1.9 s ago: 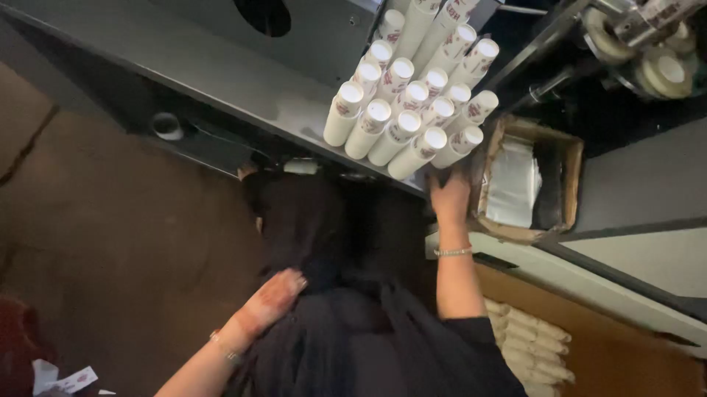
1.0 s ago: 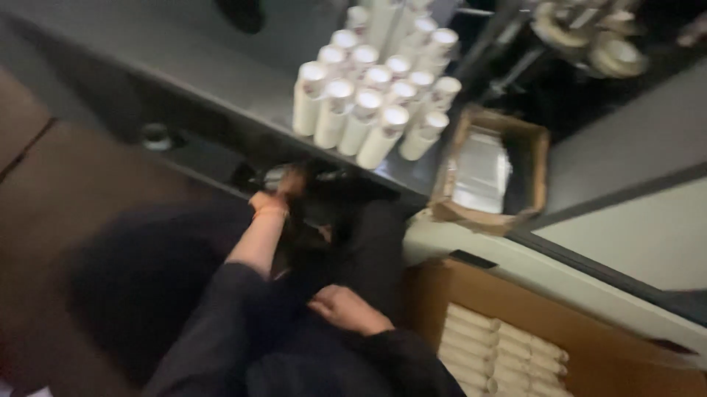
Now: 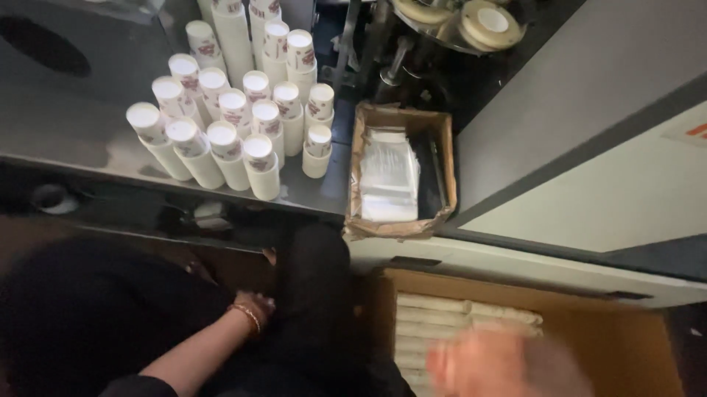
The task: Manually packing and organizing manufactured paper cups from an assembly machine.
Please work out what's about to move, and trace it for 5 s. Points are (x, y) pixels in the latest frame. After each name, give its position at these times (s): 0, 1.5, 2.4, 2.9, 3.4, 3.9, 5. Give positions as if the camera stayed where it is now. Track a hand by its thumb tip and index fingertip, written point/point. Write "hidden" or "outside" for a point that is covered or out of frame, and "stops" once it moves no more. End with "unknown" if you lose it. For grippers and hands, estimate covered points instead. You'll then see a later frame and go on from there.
stack of white paper cups: (262, 168) (262, 168) (262, 168) (289, 239) (258, 267) hidden hidden
clear plastic sleeve: hidden (355, 233) (311, 162) (288, 263) (257, 275) hidden hidden
stack of white paper cups: (267, 121) (267, 121) (267, 121) (267, 121) (267, 121) (267, 121) (294, 120)
left hand: (259, 319)/(267, 306) (314, 200)/(318, 191) (263, 161)/(274, 159) (286, 198)/(289, 193) (300, 248)/(303, 234) (298, 220)/(299, 222) (296, 224)/(288, 236)
right hand: (343, 349)/(331, 328) (339, 212)/(331, 204) (307, 128)/(302, 128) (305, 192)/(301, 186) (283, 242)/(299, 225) (418, 166)/(417, 161) (296, 123)/(306, 111)

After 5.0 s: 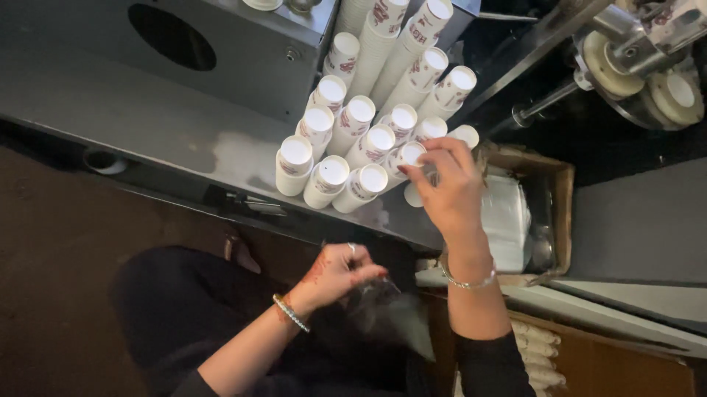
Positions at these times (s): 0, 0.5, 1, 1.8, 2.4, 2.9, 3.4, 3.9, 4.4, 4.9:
stack of white paper cups: (403, 163) (386, 199) (385, 197) (394, 202) (374, 321) (364, 335) hidden hidden hidden hidden
clear plastic sleeve: (392, 314) (384, 318) (407, 309) (430, 215) (375, 312) (362, 341) hidden hidden hidden hidden
stack of white paper cups: (361, 187) (361, 187) (361, 187) (361, 187) (361, 187) (361, 187) (354, 173) (384, 152) (388, 165) (388, 165)
left hand: (380, 266)/(369, 276) (384, 294)/(394, 285) (373, 262)/(374, 261) (372, 208)/(376, 207) (378, 233)/(383, 225) (395, 312)/(383, 291) (365, 214)/(362, 213) (388, 201)/(385, 203) (388, 205)/(389, 203) (389, 207)/(388, 205)
right hand: (408, 169)/(424, 161) (411, 210)/(421, 191) (408, 267)/(401, 276) (411, 180)/(405, 178) (388, 254)/(387, 250) (385, 339)/(406, 317) (466, 303)/(468, 292) (324, 304)/(326, 300) (318, 299)/(320, 292) (396, 294)/(391, 286)

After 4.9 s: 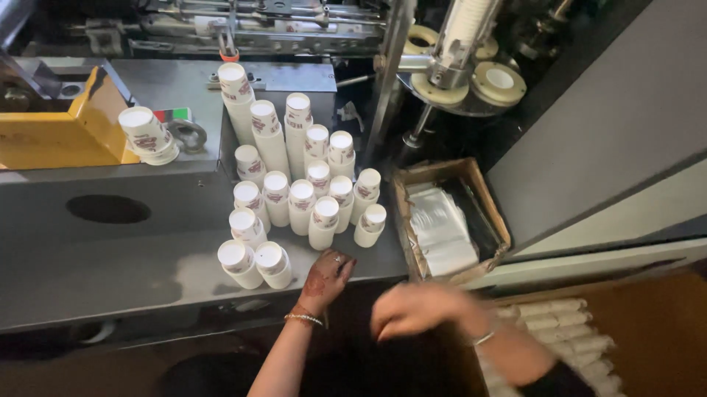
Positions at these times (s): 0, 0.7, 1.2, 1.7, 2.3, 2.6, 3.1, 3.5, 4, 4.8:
long stack of white paper cups: hidden hidden hidden (565, 204) (378, 298) (360, 283) (343, 277) (340, 273) (404, 231) hidden
short stack of white paper cups: (370, 225) (370, 225) (370, 225) (370, 225) (370, 225) (370, 225) (370, 225) (370, 225) (370, 225) (321, 288)
left hand: (352, 264)/(351, 262) (352, 261)/(352, 260) (347, 257)/(348, 257) (353, 263)/(353, 264) (335, 324)/(324, 309) (362, 311)/(346, 293) (327, 321)/(328, 322) (325, 305)/(330, 318) (345, 301)/(342, 309) (325, 314)/(326, 314)
right hand: (385, 335)/(380, 331) (445, 24)/(452, 1) (410, 157)/(410, 132) (402, 343)/(393, 303) (430, 283)/(418, 264) (359, 303)/(353, 266) (339, 298)/(334, 262) (336, 296)/(333, 260) (368, 259)/(381, 221) (338, 293)/(337, 272)

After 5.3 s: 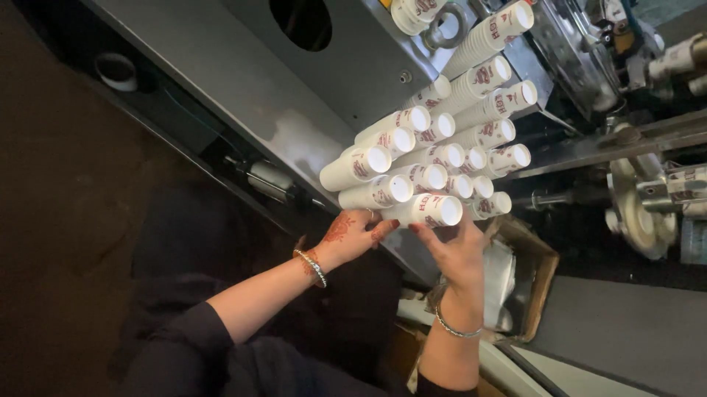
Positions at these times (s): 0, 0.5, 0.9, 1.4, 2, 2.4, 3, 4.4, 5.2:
short stack of white paper cups: (407, 213) (428, 206) (436, 213) stops
stack of white paper cups: (489, 206) (489, 206) (490, 216) (430, 226) (439, 230) (476, 209) stops
stack of white paper cups: (506, 161) (506, 161) (506, 161) (506, 161) (506, 161) (509, 155) (475, 256) (437, 236) (431, 231)
left hand: (396, 223)/(382, 234) (393, 218)/(375, 230) (387, 227)/(371, 232) (403, 232)/(384, 241) (411, 242)/(397, 249) (421, 246)/(410, 247) (434, 266)/(433, 244) (399, 242)/(391, 246) (383, 239)/(376, 238)
right hand: (414, 227)/(432, 197) (501, 217)/(532, 202) (480, 216)/(506, 200) (428, 237)/(448, 208) (509, 224)/(541, 204) (511, 153)/(540, 136) (492, 286)/(503, 241) (434, 251)/(463, 221) (435, 248)/(466, 218)

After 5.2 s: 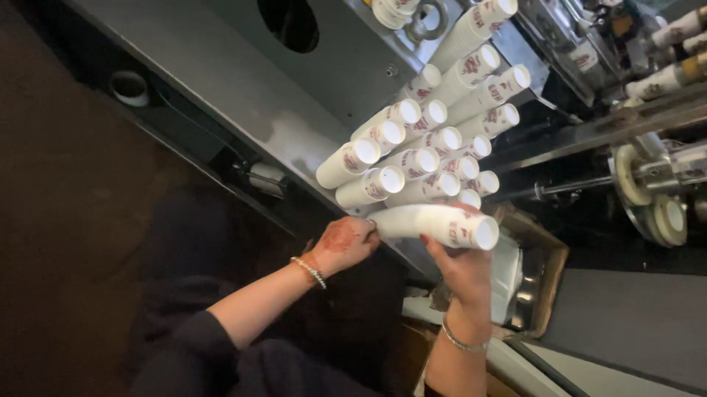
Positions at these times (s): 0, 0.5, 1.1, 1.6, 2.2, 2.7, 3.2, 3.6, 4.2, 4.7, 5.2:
stack of white paper cups: (420, 222) (400, 203) (403, 183) stops
stack of white paper cups: (490, 122) (490, 122) (490, 122) (490, 115) (501, 230) (415, 214) (420, 215) (422, 214) (436, 192) stops
left hand: (376, 236)/(370, 235) (378, 216)/(365, 228) (371, 231)/(355, 238) (374, 222)/(355, 219) (364, 219)/(355, 223) (370, 224)/(364, 225) (402, 229)/(383, 246) (401, 232)/(387, 249) (359, 261)/(346, 265) (360, 271)/(350, 270) (353, 268)/(344, 275)
right hand: (424, 238)/(452, 206) (400, 218)/(425, 184) (480, 205)/(523, 179) (477, 121)/(496, 96) (462, 232)/(483, 204) (394, 232)/(401, 219) (419, 228)/(435, 202) (418, 229)/(436, 204) (505, 94)/(527, 84) (483, 82)/(495, 57) (494, 132)/(481, 100)

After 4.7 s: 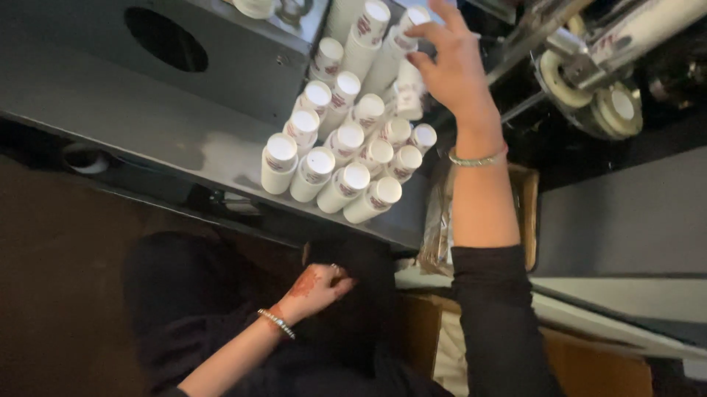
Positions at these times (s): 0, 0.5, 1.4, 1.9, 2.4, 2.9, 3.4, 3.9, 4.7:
stack of white paper cups: (372, 200) (372, 200) (372, 200) (372, 200) (372, 200) (372, 200) (372, 200) (374, 252) (395, 308)
clear plastic sleeve: hidden hidden hidden (476, 191) (416, 292) (450, 299) (446, 259) (391, 252) (393, 306)
left hand: (349, 281)/(342, 281) (345, 277)/(339, 286) (325, 270)/(322, 275) (370, 264)/(362, 273) (409, 247)/(398, 254) (381, 263)/(379, 270) (393, 261)/(393, 257) (349, 235)/(350, 232) (396, 292)/(396, 276)
right hand: (412, 60)/(414, 31) (444, 106)/(417, 79) (505, 166)/(501, 153) (477, 206)/(475, 198) (453, 289)/(435, 285) (408, 264)/(401, 270) (416, 235)/(416, 243) (386, 216)/(386, 210) (410, 310)/(428, 298)

